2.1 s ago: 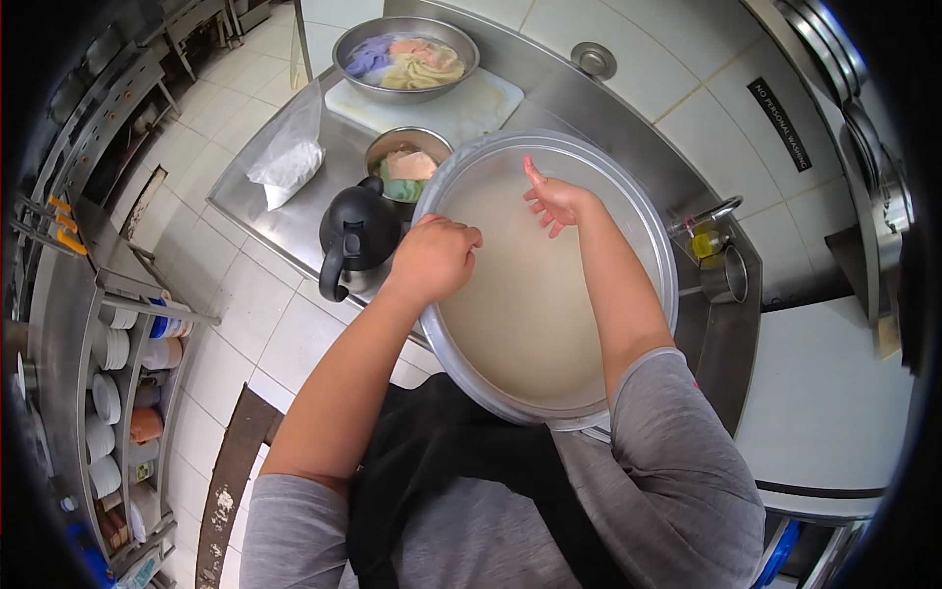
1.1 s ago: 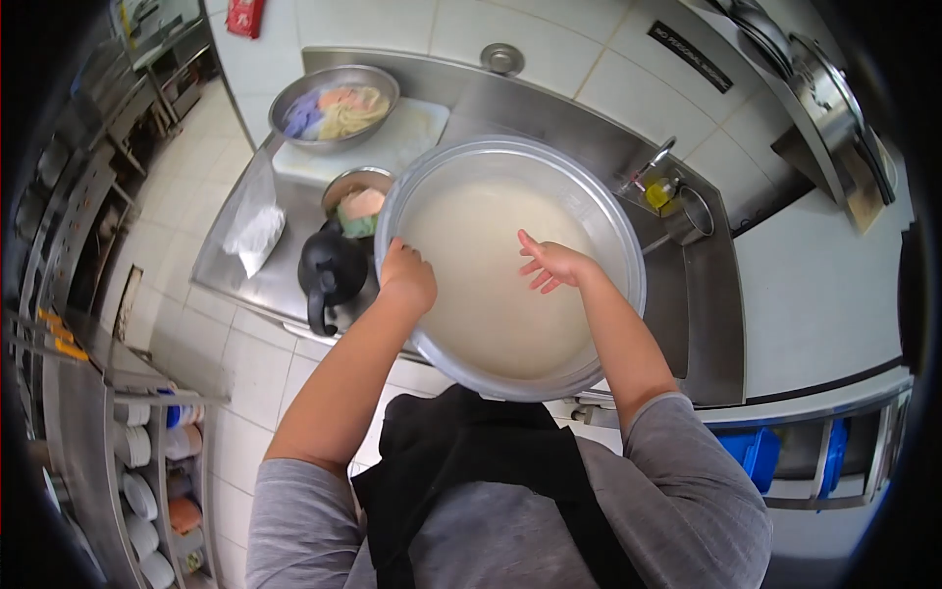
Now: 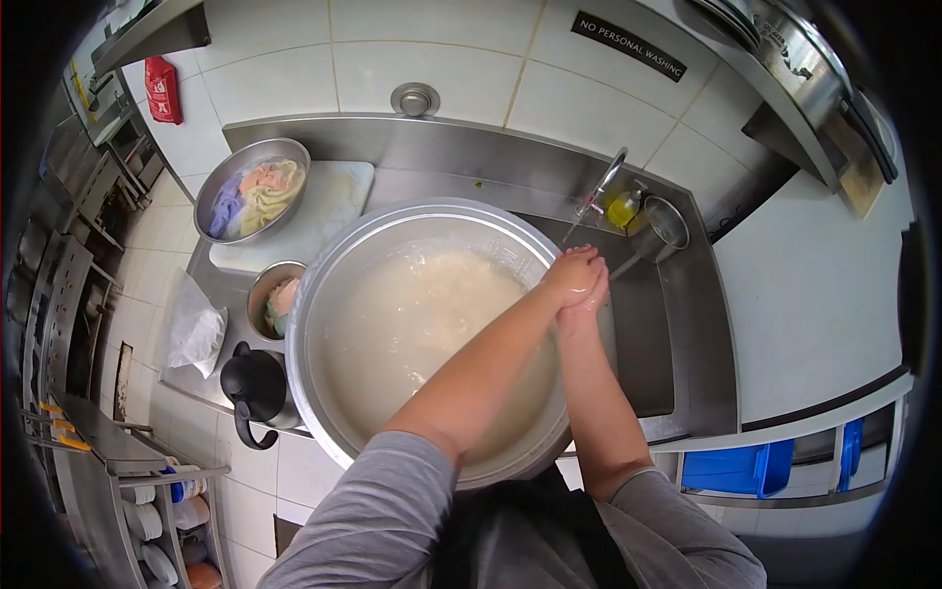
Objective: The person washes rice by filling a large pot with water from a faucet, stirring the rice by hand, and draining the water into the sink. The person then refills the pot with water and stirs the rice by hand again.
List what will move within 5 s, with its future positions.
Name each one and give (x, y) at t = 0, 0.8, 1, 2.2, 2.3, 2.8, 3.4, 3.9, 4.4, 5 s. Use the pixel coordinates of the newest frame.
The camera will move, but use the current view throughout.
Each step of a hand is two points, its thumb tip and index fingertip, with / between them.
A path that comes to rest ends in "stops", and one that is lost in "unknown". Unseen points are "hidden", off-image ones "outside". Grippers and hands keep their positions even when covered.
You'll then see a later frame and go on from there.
left hand: (591, 262)/(587, 251) (542, 235)/(544, 228) (621, 266)/(617, 258) (421, 394)/(419, 350) (411, 408)/(413, 359) (428, 429)/(416, 415) (416, 449)/(418, 429) (333, 360)/(328, 331) (325, 355)/(324, 336) (329, 355)/(325, 338)
right hand: (599, 258)/(581, 241) (564, 251)/(543, 238) (620, 275)/(606, 259) (462, 378)/(458, 343) (467, 399)/(450, 366) (482, 418)/(480, 390) (434, 457)/(447, 448) (422, 462)/(428, 452) (400, 322)/(439, 334) (347, 357)/(358, 348)

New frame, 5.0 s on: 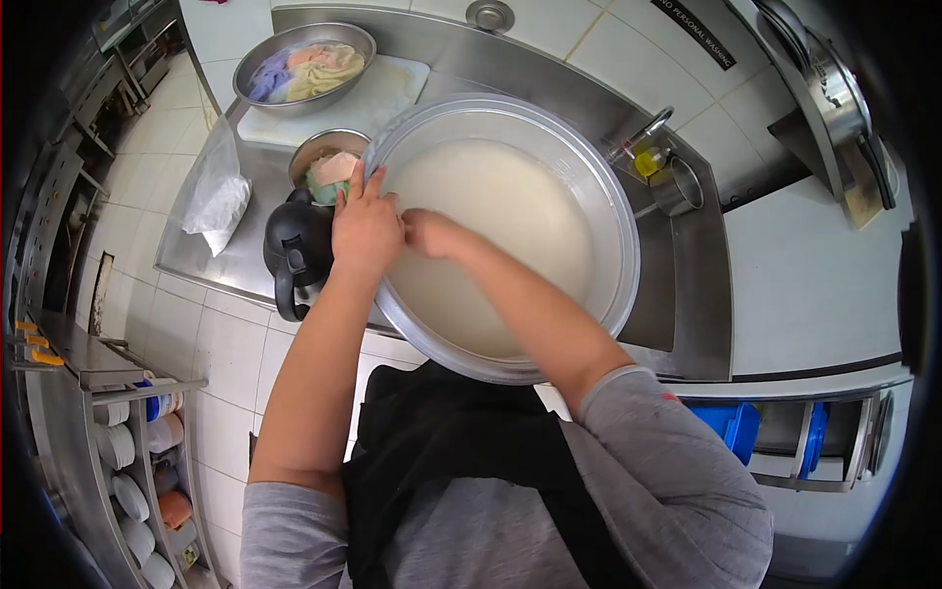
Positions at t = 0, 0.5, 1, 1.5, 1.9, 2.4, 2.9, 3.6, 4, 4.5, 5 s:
left hand: (394, 218)/(390, 201) (395, 218)/(390, 200) (394, 218)/(390, 199) (390, 217)/(386, 199) (390, 214)/(388, 199) (390, 216)/(387, 197) (392, 216)/(386, 200) (391, 213)/(385, 199) (389, 216)/(385, 198) (392, 216)/(390, 196) (405, 218)/(411, 200)
right hand: (401, 229)/(408, 226) (553, 190)/(551, 228) (502, 305)/(499, 311) (458, 113)/(464, 155) (456, 122)/(465, 161) (472, 181)/(485, 211) (428, 226)/(432, 225) (551, 154)/(548, 192) (524, 130)/(529, 168) (559, 173)/(547, 209) (556, 221)/(551, 256)

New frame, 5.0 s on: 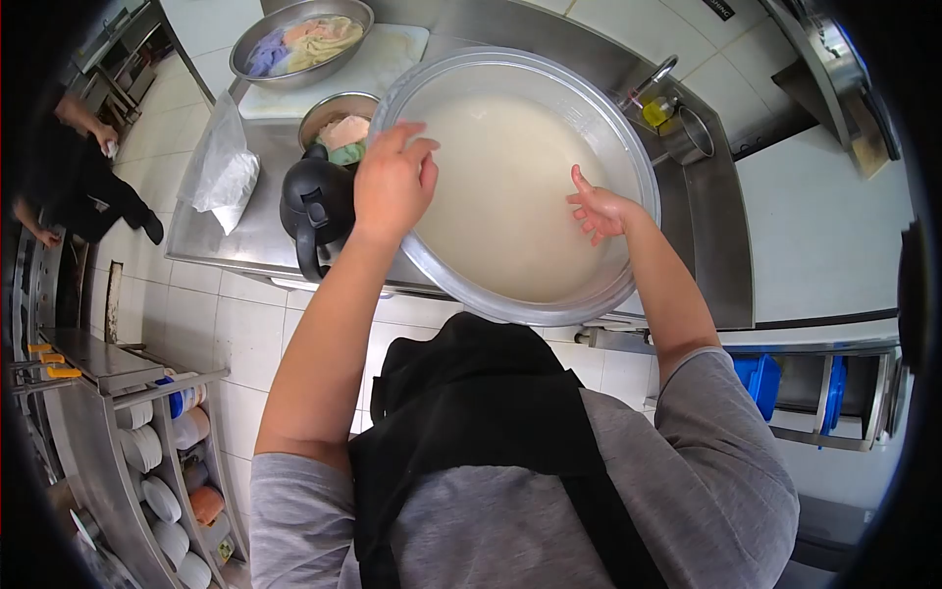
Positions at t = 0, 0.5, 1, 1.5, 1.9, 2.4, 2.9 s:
left hand: (426, 164)/(430, 147) (440, 253)/(443, 235) (429, 253)/(424, 237) (429, 253)/(424, 236) (431, 252)/(426, 228) (434, 232)/(426, 221) (441, 133)/(430, 129)
right hand: (574, 164)/(571, 203) (541, 213)/(535, 239) (439, 175)/(441, 209) unknown

